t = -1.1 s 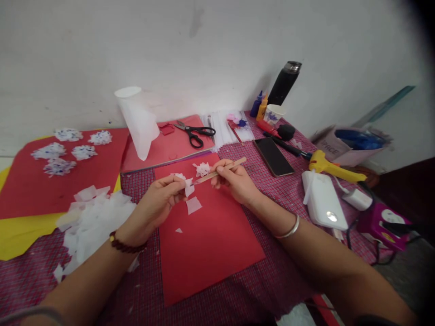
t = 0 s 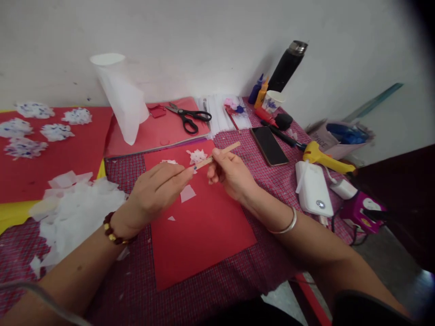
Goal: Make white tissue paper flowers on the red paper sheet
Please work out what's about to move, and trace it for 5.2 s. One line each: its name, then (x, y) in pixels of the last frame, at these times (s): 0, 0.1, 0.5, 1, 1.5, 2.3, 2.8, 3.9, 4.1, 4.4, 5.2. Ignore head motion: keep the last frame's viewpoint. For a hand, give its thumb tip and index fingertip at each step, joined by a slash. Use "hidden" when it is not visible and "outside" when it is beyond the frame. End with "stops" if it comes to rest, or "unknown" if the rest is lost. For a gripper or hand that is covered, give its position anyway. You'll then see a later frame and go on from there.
wooden stick tool: (217, 156) (214, 143) (230, 151) (216, 163) (210, 161) (217, 160) (214, 164) (216, 160) (216, 162) (217, 165) (229, 151)
small white tissue square: (193, 169) (188, 161) (203, 160) (200, 165) hidden hidden hidden hidden hidden hidden hidden
small white tissue square: (188, 194) (188, 194) (188, 194) hidden hidden (189, 194) (184, 180) (187, 169) (196, 178) (191, 184) (204, 164)
left hand: (183, 178)/(194, 174) (181, 169)/(187, 167) (189, 174)/(194, 169) (192, 193)/(191, 197) (192, 191)/(190, 196) (186, 192)/(181, 195) (189, 181)/(185, 184) (185, 172)/(189, 170) (190, 189)/(201, 185) (191, 181)/(190, 182) (203, 198)/(207, 191)
right hand: (212, 148)/(210, 162) (211, 152)/(207, 152) (218, 151)/(215, 154) (208, 164)/(203, 165) (209, 161)/(204, 163) (212, 155)/(212, 161) (206, 162)/(204, 167) (209, 156)/(206, 162) (206, 159)/(204, 167) (211, 167)/(207, 168) (220, 149)/(219, 154)

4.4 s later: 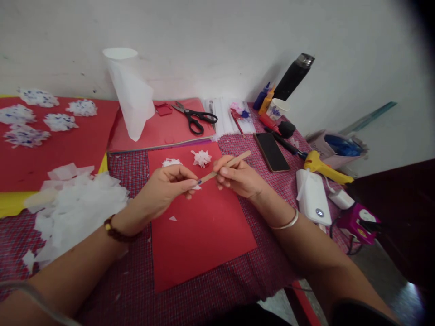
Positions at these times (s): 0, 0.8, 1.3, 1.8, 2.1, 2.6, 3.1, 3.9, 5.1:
wooden stick tool: (224, 168) (234, 155) (229, 157) (237, 153) (226, 161) (225, 161) (224, 161) (220, 165) (219, 170)
small white tissue square: (196, 185) (210, 166) (209, 162) hidden hidden hidden hidden hidden hidden
small white tissue square: hidden hidden hidden hidden hidden hidden (93, 226) (182, 177) (190, 185)
left hand: (196, 182)/(195, 183) (205, 199)/(209, 193) (204, 199)/(208, 190) (204, 196)/(210, 190) (156, 182)/(161, 185) (120, 259)/(114, 255) (94, 231)/(88, 236) (189, 182)/(188, 181) (189, 186)/(192, 184)
right hand: (219, 169)/(214, 170) (226, 152)/(224, 156) (218, 157)/(215, 161) (231, 147)/(228, 155) (218, 157)/(219, 164) (217, 160)/(216, 166) (216, 158)/(216, 165) (212, 165)/(207, 168) (208, 168)/(204, 172)

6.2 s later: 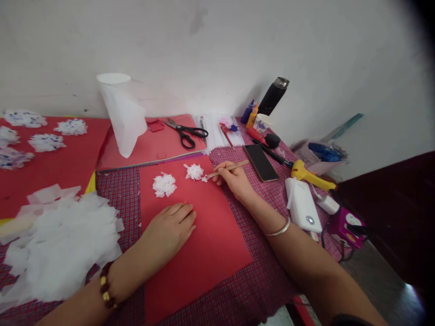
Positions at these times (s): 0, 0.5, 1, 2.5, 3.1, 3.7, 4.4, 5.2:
wooden stick tool: (228, 168) (224, 172) (222, 177) (214, 183) (210, 184) (208, 184) (213, 189) (206, 184)
small white tissue square: hidden hidden hidden (174, 195) (174, 195) (173, 194) (182, 204) (194, 182)
left hand: (194, 222)/(196, 216) (192, 222)/(196, 217) (160, 206)/(167, 202) (179, 198)/(178, 200) (176, 195)/(176, 195) (176, 195)/(171, 192) (182, 205)/(182, 208) (196, 224)/(202, 225)
right hand: (217, 169)/(215, 172) (211, 170)/(208, 171) (211, 175)/(212, 181) (205, 184)/(199, 186) (202, 184)/(198, 185) (202, 187)/(196, 184) (204, 195)/(197, 196) (201, 192)/(193, 190)

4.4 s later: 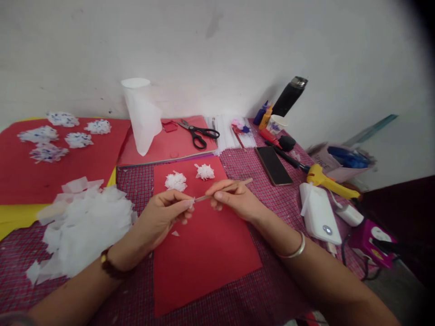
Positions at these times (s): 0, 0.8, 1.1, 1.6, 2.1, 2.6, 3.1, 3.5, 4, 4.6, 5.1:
wooden stick tool: (223, 189) (215, 184) (213, 183) (224, 187) (223, 186) (225, 185) (223, 189) (223, 188) (223, 184) (223, 188) (219, 186)
small white tissue square: (192, 202) (204, 181) hidden hidden hidden hidden hidden hidden hidden hidden hidden
small white tissue square: hidden hidden hidden hidden hidden (150, 199) (188, 192) (190, 192) (186, 188) (189, 189) (189, 194)
left hand: (192, 203)/(192, 206) (205, 223)/(210, 224) (204, 227)/(213, 230) (180, 195)/(183, 199) (108, 292)/(126, 276) (157, 202)/(148, 202) (192, 193)/(193, 194) (191, 193)/(194, 193) (186, 187)/(192, 185) (191, 189)/(192, 190) (191, 197)/(194, 199)
right hand: (214, 195)/(207, 195) (211, 192)/(203, 189) (211, 189)/(203, 188) (212, 187)/(212, 195) (209, 188)/(209, 196) (213, 183)/(212, 189) (211, 189)/(205, 190) (211, 189)/(205, 192) (214, 181)/(209, 184) (209, 188)/(205, 186) (210, 193)/(207, 188)

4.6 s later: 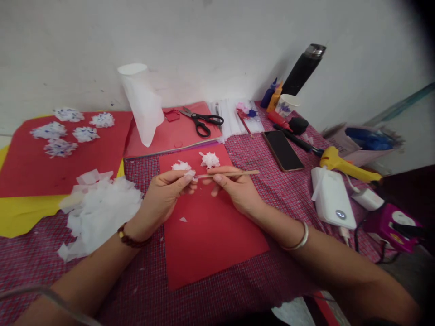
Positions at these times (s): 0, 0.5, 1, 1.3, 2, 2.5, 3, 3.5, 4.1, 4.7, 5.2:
wooden stick tool: (227, 175) (224, 172) (229, 171) (238, 162) (236, 162) (229, 172) (224, 175) (224, 176) (226, 179) (225, 173) (223, 179)
small white tissue square: (193, 177) (193, 181) (206, 175) (212, 172) (214, 164) hidden hidden hidden hidden hidden hidden
small white tissue square: hidden hidden hidden hidden hidden hidden hidden (106, 212) (187, 187) (188, 184) (188, 190)
left hand: (195, 177)/(196, 177) (196, 185)/(199, 187) (206, 203)/(214, 184) (212, 211)/(217, 197) (212, 211)/(215, 199) (145, 171)/(154, 170) (132, 234)/(140, 229) (106, 210)/(100, 217) (192, 191)/(190, 192) (183, 191)/(189, 186) (187, 192)/(189, 191)
right hand: (213, 175)/(209, 174) (214, 179)/(211, 175) (219, 170)/(221, 177) (230, 157)/(234, 163) (228, 157)/(229, 162) (223, 168)/(218, 176) (215, 173)/(212, 180) (215, 172)/(212, 180) (218, 178)/(211, 180) (221, 172)/(213, 172) (214, 178)/(209, 183)

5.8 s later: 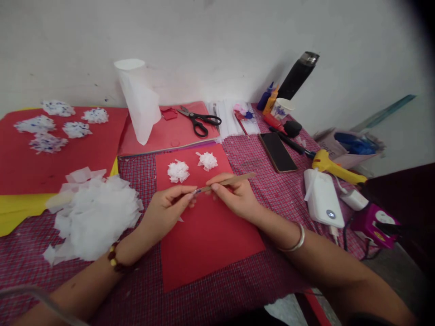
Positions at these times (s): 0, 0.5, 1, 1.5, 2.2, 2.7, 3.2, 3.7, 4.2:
wooden stick tool: (225, 183) (220, 177) (220, 176) (224, 174) (222, 175) stops
small white tissue square: (194, 193) (204, 170) hidden hidden hidden hidden hidden hidden hidden
small white tissue square: hidden hidden hidden hidden hidden (97, 222) (191, 184) (187, 188) (186, 190)
left hand: (193, 196)/(198, 191) (203, 213)/(210, 203) (204, 214)/(209, 202) (140, 225)/(151, 220) (114, 247)/(97, 258) (101, 220)/(97, 230) (192, 188)/(189, 189) (187, 185)/(185, 189) (188, 191)/(187, 185)
right hand: (212, 185)/(206, 187) (215, 177)/(205, 173) (216, 176)/(207, 175) (211, 175)/(209, 183) (208, 179)/(207, 188) (208, 179)/(208, 187) (217, 177)/(209, 176) stops

